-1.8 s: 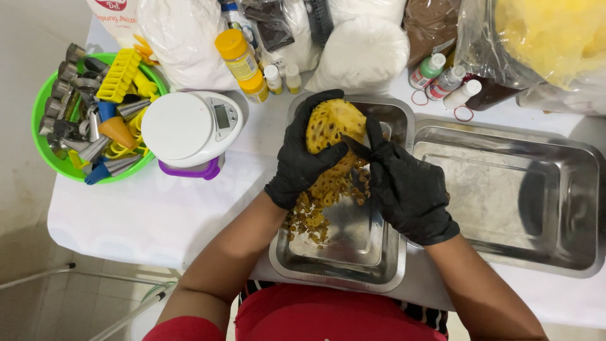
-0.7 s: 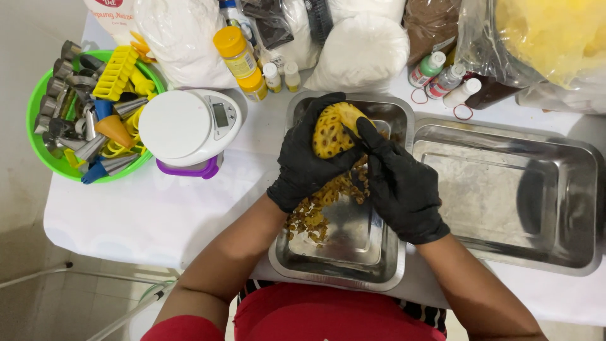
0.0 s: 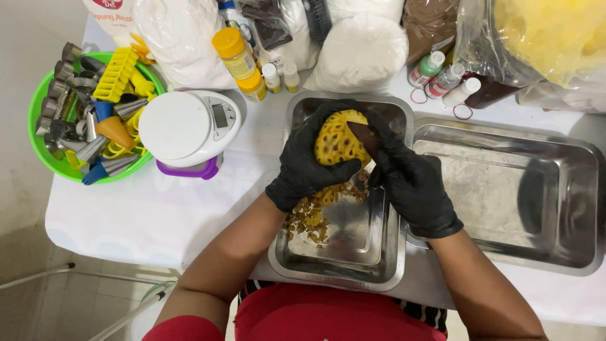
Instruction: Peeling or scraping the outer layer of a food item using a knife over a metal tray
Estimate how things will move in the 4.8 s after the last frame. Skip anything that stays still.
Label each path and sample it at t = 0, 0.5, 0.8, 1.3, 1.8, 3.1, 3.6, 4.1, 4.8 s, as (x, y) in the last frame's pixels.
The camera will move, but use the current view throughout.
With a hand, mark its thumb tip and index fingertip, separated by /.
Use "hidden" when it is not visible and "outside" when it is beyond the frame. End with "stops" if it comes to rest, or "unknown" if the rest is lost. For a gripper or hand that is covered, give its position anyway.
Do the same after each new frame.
peeled pineapple: (342, 141) (344, 146) (344, 143) (342, 140) (337, 137) (331, 139) stops
dark-bladed knife: (370, 145) (372, 148) (388, 140) (399, 160) (404, 142) (358, 133) (351, 140) (350, 139) (362, 143)
left hand: (359, 159)/(348, 103) (364, 165)/(353, 115) (356, 159)/(347, 108) (354, 149)/(340, 99) (345, 139)/(335, 92) (326, 140)/(337, 107) (321, 128)/(344, 111) (332, 149)/(342, 115) (322, 139)/(331, 107)
right hand: (372, 147)/(368, 121) (387, 151)/(388, 129) (392, 146)/(388, 137) (382, 157)/(392, 135) (386, 150)/(394, 129) (372, 160)/(371, 130) (360, 159)/(373, 129) (350, 164)/(368, 129) (364, 166)/(375, 126)

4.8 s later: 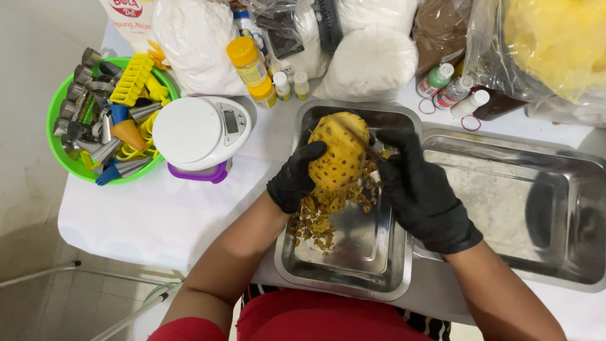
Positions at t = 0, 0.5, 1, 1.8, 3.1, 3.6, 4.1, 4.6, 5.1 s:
dark-bladed knife: (371, 152) (375, 131) (366, 132) (370, 141) (386, 119) (383, 127) (394, 136) (396, 127) (397, 134)
left hand: (331, 147)/(341, 116) (326, 151)/(337, 121) (332, 152)/(345, 127) (333, 152)/(345, 124) (330, 147)/(349, 127) (318, 117)/(355, 116) (316, 114)/(353, 117) (322, 113)/(354, 113) (356, 140)/(353, 112)
right hand: (372, 175)/(384, 135) (391, 156)/(393, 133) (381, 162)/(391, 140) (390, 177)/(389, 153) (391, 147)/(406, 130) (389, 141)/(400, 129) (373, 141)/(395, 128) (391, 141)/(396, 139) (387, 162)/(406, 141)

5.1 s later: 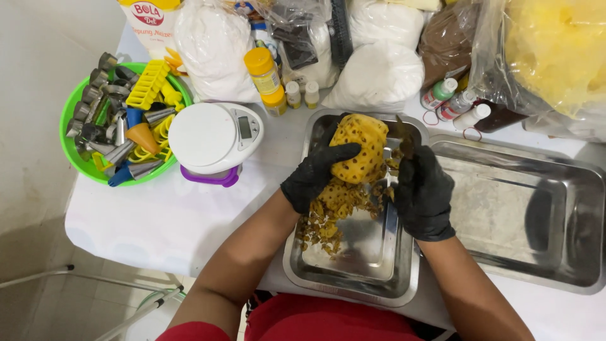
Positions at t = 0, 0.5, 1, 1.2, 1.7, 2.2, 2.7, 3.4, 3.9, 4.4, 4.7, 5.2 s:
peeled pineapple: (359, 149) (356, 144) (357, 146) (358, 146) (360, 149) (353, 143) (352, 145) (348, 141) (352, 138) stops
dark-bladed knife: (407, 144) (382, 131) (376, 140) (375, 140) (370, 139) (373, 144) (370, 142) (376, 145) (381, 142) stops
left hand: (371, 148)/(366, 122) (366, 140)/(364, 118) (364, 138)/(357, 113) (361, 131)/(364, 115) (367, 142)/(368, 118) (356, 138)/(366, 115) (355, 143)/(349, 115) (346, 139)/(346, 119) (355, 128)/(356, 113) (347, 123)/(353, 114) (350, 124)/(349, 114) (352, 121)/(356, 114)
right hand: (396, 170)/(416, 151) (385, 160)/(394, 139) (385, 163)/(395, 150) (386, 170)/(394, 149) (383, 178)/(388, 150) (389, 178)/(390, 163) (389, 176)/(389, 162) (394, 175)/(396, 155) (391, 162)/(400, 150) stops

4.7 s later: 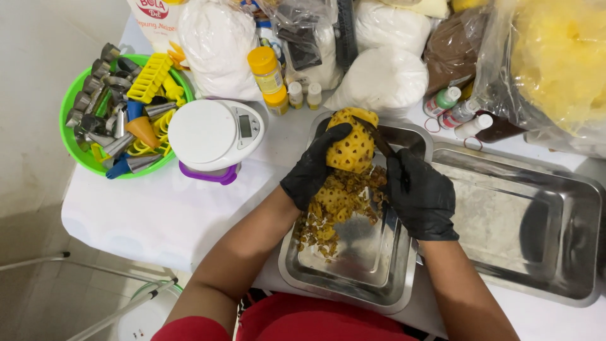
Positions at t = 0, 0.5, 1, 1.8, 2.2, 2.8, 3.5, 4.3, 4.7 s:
peeled pineapple: (351, 141) (353, 141) (352, 139) (351, 138) (347, 140) (322, 142) (273, 146) (259, 189) (262, 199)
dark-bladed knife: (383, 144) (384, 145) (383, 144) (383, 143) (432, 136) (473, 150) (499, 171) (548, 197) (425, 192)
empty steel tray: (513, 222) (513, 222) (513, 222) (513, 222) (513, 222) (506, 227) (496, 261) (508, 263) (558, 289)
left hand: (351, 128)/(350, 117) (353, 125)/(357, 117) (353, 118)/(365, 119) (350, 125)/(361, 117) (350, 127)/(356, 114) (317, 131)/(328, 113) (263, 138)/(275, 118) (254, 167)/(263, 163) (257, 172)/(274, 175)
right hand: (390, 164)/(400, 155) (389, 164)/(401, 155) (388, 163)/(399, 154) (385, 168)/(400, 152) (419, 158)/(434, 151) (475, 164)/(489, 165) (500, 185)/(520, 199) (523, 211)/(541, 208) (413, 213)/(431, 191)

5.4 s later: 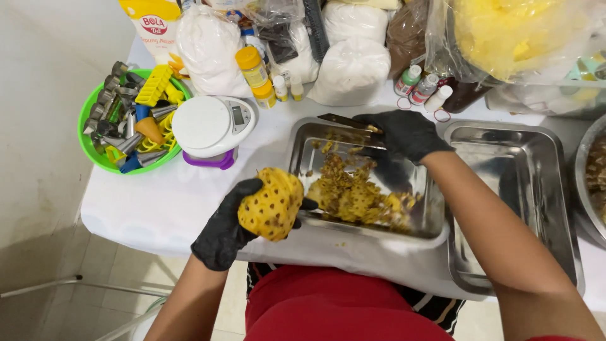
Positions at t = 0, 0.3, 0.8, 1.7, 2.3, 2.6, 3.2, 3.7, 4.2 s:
peeled pineapple: (272, 204) (303, 156) (346, 125) (350, 126) (351, 131) (351, 133) (354, 132) (358, 126) (348, 120)
dark-bladed knife: (352, 123) (359, 97) (411, 86) (379, 99) (372, 104) (370, 105) (367, 99) (404, 88) (369, 127)
steel tray with peelings: (367, 182) (360, 161) (356, 155) stops
left hand: (261, 181)/(288, 180) (286, 131)/(318, 126) (338, 111)/(355, 104) (343, 116)/(359, 109) (352, 125)/(353, 112) (351, 122)/(355, 111) (359, 121)/(357, 107) (365, 115)/(357, 97) (359, 108)/(345, 91)
right hand: (365, 138)/(361, 119) (365, 120)/(367, 100) (403, 108)/(406, 94) (374, 123)/(382, 107) (370, 125)/(375, 114) (369, 125)/(374, 114) (366, 134)/(372, 119) (396, 118)/(402, 101) (370, 149)/(376, 132)

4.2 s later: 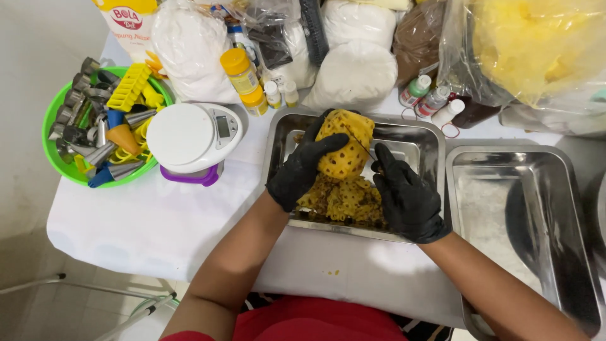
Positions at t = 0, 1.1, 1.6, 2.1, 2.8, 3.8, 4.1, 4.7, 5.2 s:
peeled pineapple: (345, 145) (345, 153) (336, 144) (338, 143) (340, 132) (345, 144) (346, 144) (341, 139) (340, 136)
dark-bladed knife: (367, 152) (357, 158) (358, 153) (358, 151) (361, 135) (357, 141) (358, 140) (357, 136) (354, 140)
left hand: (357, 136)/(342, 109) (354, 148)/(340, 114) (347, 137)/(327, 105) (349, 136)/(328, 100) (353, 119)/(333, 85) (356, 138)/(338, 100) (356, 138)/(337, 104) (354, 132)/(333, 101) (345, 127)/(339, 80)
right hand: (368, 175)/(375, 157) (367, 182)/(371, 164) (376, 182)/(371, 164) (376, 179)/(380, 158) (377, 177)/(378, 154) (379, 187)/(375, 165) (380, 187)/(375, 162) (374, 173)/(370, 147) (373, 170)/(375, 143)

